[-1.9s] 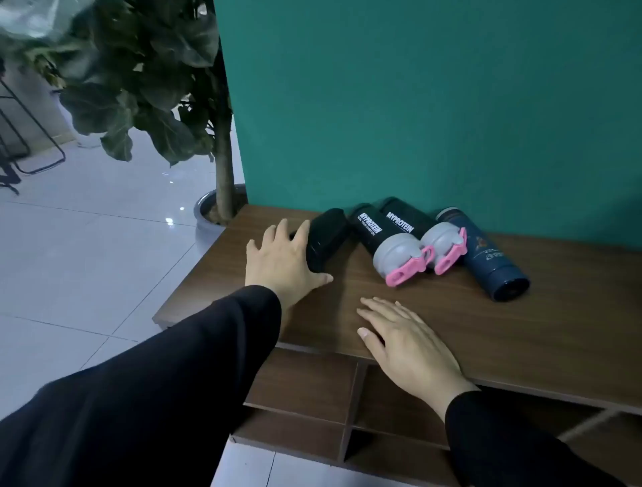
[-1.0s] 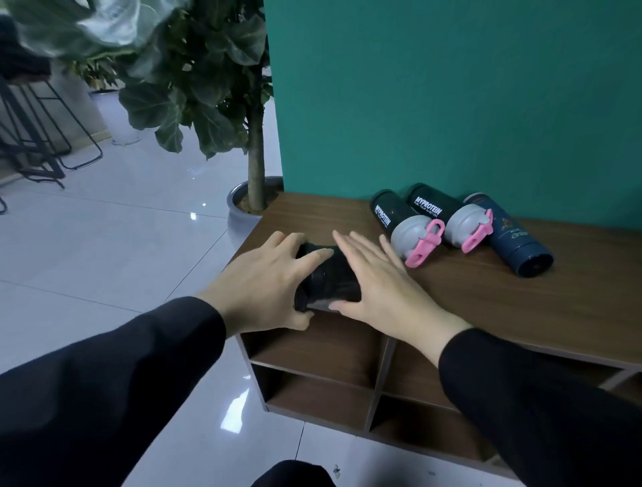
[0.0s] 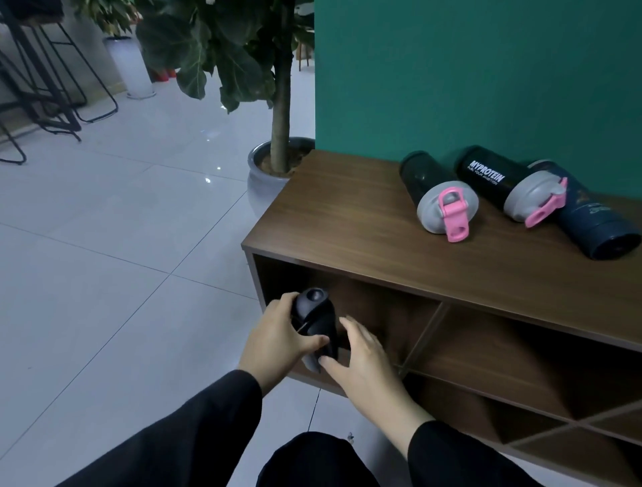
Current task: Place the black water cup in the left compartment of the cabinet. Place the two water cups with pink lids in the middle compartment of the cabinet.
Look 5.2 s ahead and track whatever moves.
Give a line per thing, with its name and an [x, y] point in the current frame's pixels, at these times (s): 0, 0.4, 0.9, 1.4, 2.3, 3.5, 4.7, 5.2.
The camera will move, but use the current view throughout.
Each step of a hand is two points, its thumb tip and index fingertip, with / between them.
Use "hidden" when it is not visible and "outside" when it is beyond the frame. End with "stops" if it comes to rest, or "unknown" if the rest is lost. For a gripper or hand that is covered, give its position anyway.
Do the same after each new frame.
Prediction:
black water cup: [315, 326] [312, 299] [310, 299] [304, 303] stops
shaker cup with pink and grey lid: [436, 194] [436, 194] [436, 194] [441, 189] [439, 372] [377, 315] stops
left hand: [330, 339]/[309, 299] [325, 308]/[307, 266] [320, 310]/[301, 280] [304, 305]/[298, 302] [450, 393]/[422, 328] [373, 326]/[363, 304] [365, 318]/[369, 326] [364, 314]/[366, 319]
right hand: [321, 352]/[339, 312] [340, 351]/[337, 341] [340, 299]/[333, 300] [416, 209]/[455, 177] [428, 446]/[456, 330] [355, 316]/[397, 295] [534, 205]/[557, 221] [521, 156]/[538, 200]

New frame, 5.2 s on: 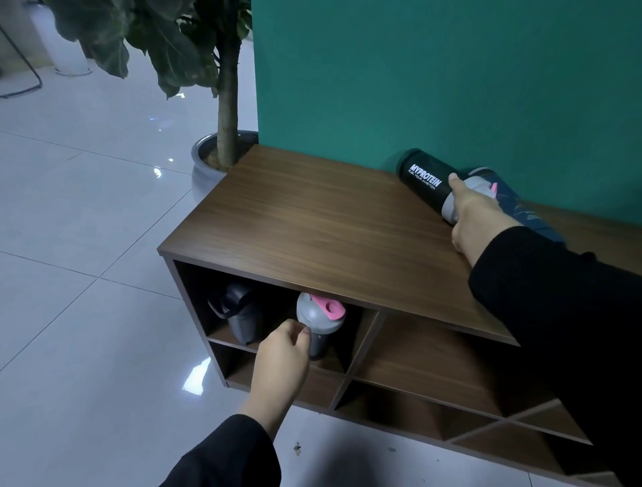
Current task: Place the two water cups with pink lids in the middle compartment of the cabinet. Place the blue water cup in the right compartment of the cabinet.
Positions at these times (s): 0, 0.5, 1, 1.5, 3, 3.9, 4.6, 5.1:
shaker cup with pink and grey lid: [443, 185] [442, 183] [489, 182] [467, 428] [409, 347] stops
blue patterned water cup: [515, 208] [515, 208] [515, 208] [515, 208] [515, 208] [542, 213] outside outside
left hand: [302, 324]/[305, 329] [305, 323]/[308, 325] [306, 328]/[310, 334] [327, 351]/[329, 361] [351, 345]/[347, 366] [369, 340]/[354, 368] [422, 389]/[398, 339] outside/[490, 436]
right hand: [458, 161]/[474, 206] [446, 174]/[479, 205] [508, 186]/[573, 182] [467, 476]/[523, 415] [422, 402]/[439, 363] [535, 237]/[595, 229] outside outside/[569, 465]

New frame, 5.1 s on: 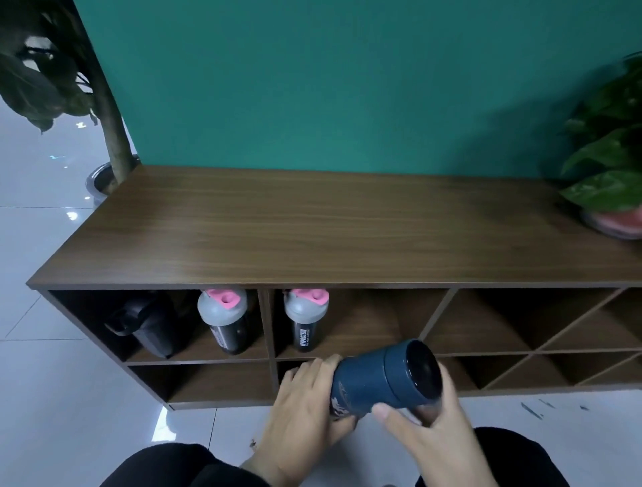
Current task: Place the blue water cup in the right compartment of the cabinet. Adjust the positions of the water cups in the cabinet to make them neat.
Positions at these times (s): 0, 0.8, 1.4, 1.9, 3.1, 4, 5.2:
blue patterned water cup: [383, 380] [382, 317] stops
left hand: [358, 420]/[348, 363] [345, 368]/[347, 341] [361, 343]/[347, 310] [367, 339]/[364, 312] [322, 348]/[294, 331] [311, 333]/[304, 308] [218, 332]/[220, 322]
right hand: [366, 428]/[389, 362] [367, 316]/[389, 303] [375, 329]/[400, 317] [387, 327]/[386, 310] [330, 331]/[327, 304] [327, 341]/[327, 314] [231, 345]/[248, 323]

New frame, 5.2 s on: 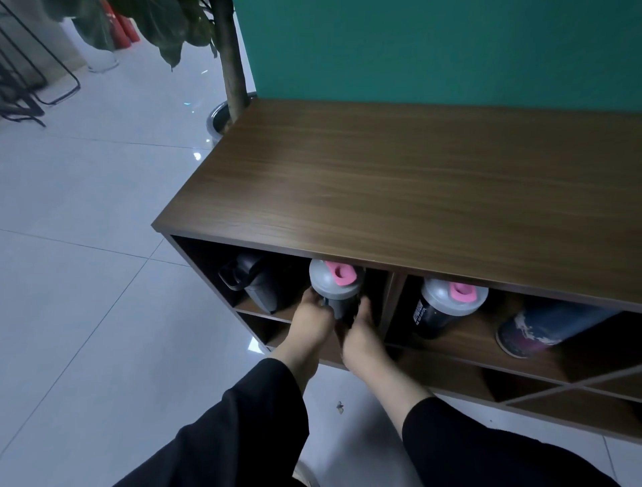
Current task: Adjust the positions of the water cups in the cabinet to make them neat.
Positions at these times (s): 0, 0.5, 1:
left hand: [329, 305]/[330, 292] [334, 292]/[332, 281] [256, 316]/[263, 309]
right hand: [341, 321]/[360, 298] [340, 327]/[360, 294] [309, 347]/[314, 324]

